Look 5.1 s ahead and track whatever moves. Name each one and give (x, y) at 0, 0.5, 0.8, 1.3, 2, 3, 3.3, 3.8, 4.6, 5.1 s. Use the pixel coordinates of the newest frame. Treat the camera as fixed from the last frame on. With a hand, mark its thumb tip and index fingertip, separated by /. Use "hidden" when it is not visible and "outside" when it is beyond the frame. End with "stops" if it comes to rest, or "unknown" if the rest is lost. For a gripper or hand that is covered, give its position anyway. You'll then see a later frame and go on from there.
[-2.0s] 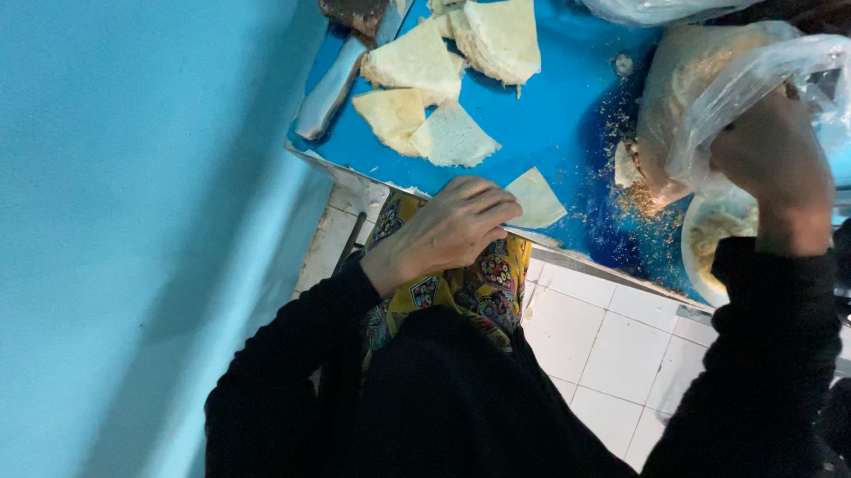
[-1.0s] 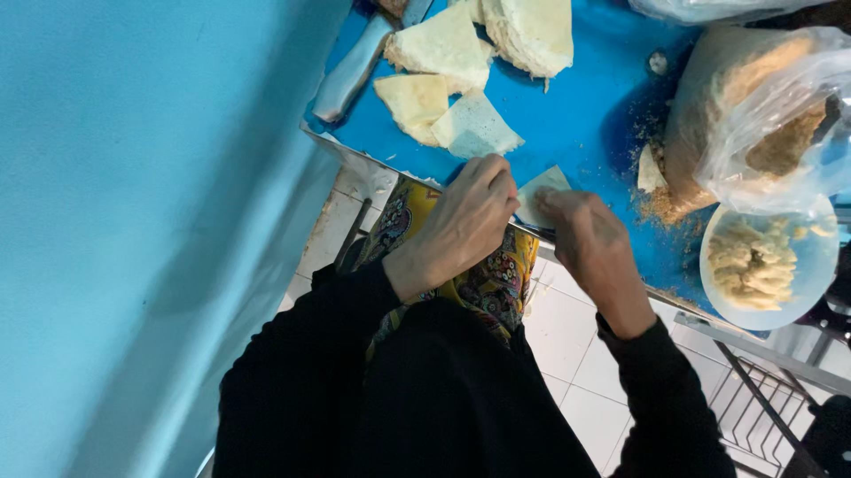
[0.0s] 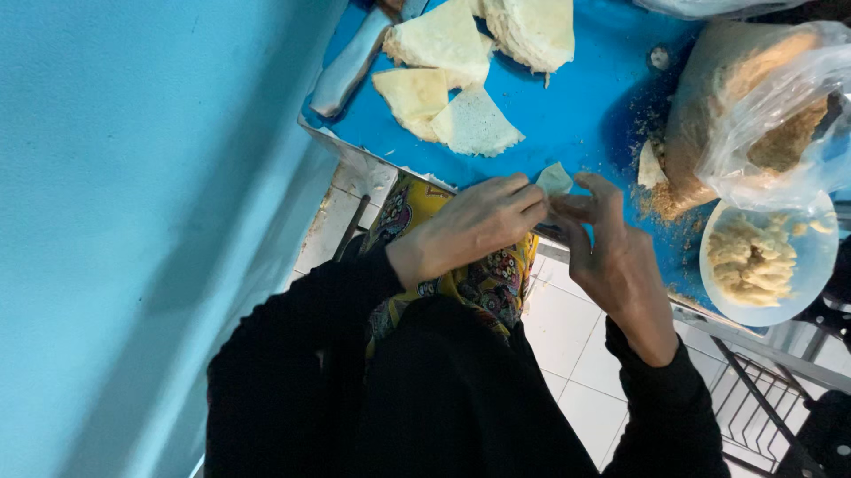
thin triangular pastry wrapper: (476, 123) (476, 123) (476, 123) (476, 123) (476, 123) (550, 208) (569, 207) (524, 180) (495, 170) (507, 175)
left hand: (525, 219)/(535, 209) (532, 206)/(537, 196) (533, 189)/(539, 185) (530, 192)/(535, 182) (548, 186)/(543, 132) (521, 233)/(526, 215) (547, 219)/(544, 214) (510, 198)/(495, 167) (467, 208)/(482, 179) (521, 230)/(514, 172)
right hand: (564, 222)/(583, 182) (564, 197)/(576, 149) (562, 194)/(576, 146) (560, 194)/(570, 159) (566, 201)/(569, 150) (703, 318)/(720, 286) (698, 320)/(727, 285) (701, 317)/(722, 289) (701, 315)/(722, 290) (700, 314)/(731, 298)

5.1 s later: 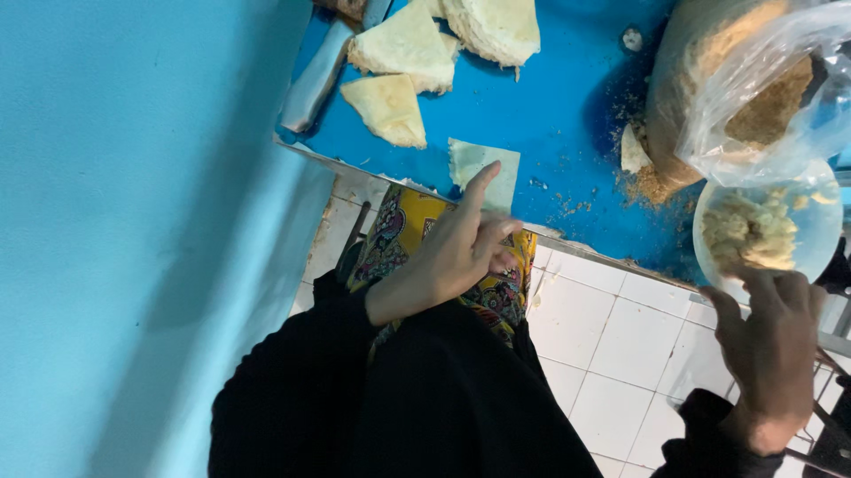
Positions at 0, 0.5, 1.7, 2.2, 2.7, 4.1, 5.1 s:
thin triangular pastry wrapper: (484, 173) (491, 186) (535, 189) stops
left hand: (509, 226)/(499, 167) (489, 217)/(491, 201) (508, 231)/(516, 203) (506, 230)/(514, 202) (506, 230)/(513, 204) (498, 200)/(482, 191) (507, 228)/(516, 201)
right hand: (707, 296)/(738, 277) (704, 302)/(730, 279) (577, 181)/(546, 151) (560, 188)/(540, 172) (567, 218)/(541, 186) (583, 176)/(601, 154) (566, 206)/(574, 172)

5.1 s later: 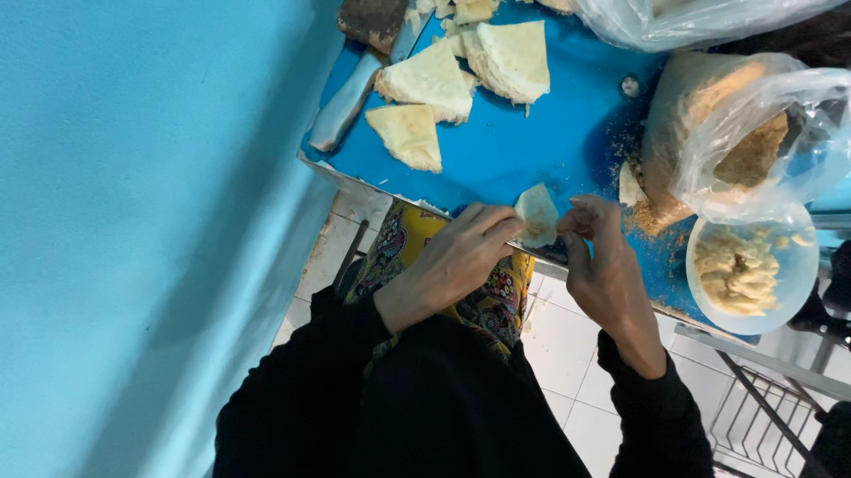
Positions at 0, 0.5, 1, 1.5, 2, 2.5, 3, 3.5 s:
thin triangular pastry wrapper: (536, 216) (533, 211) (531, 205) (535, 196) (538, 197) (538, 197) (531, 209) (536, 190)
left hand: (509, 252)/(519, 226) (506, 233)/(509, 228) (508, 238)/(513, 225) (518, 226)/(523, 213) (523, 214)/(527, 207) (512, 217)/(518, 206) (504, 238)/(515, 216) (501, 174)/(493, 129)
right hand: (566, 234)/(575, 202) (530, 259)/(545, 216) (545, 227)/(550, 200) (545, 217)/(553, 176) (537, 228)/(549, 178) (543, 213)/(555, 189) (543, 232)/(547, 211) (563, 210)/(581, 156)

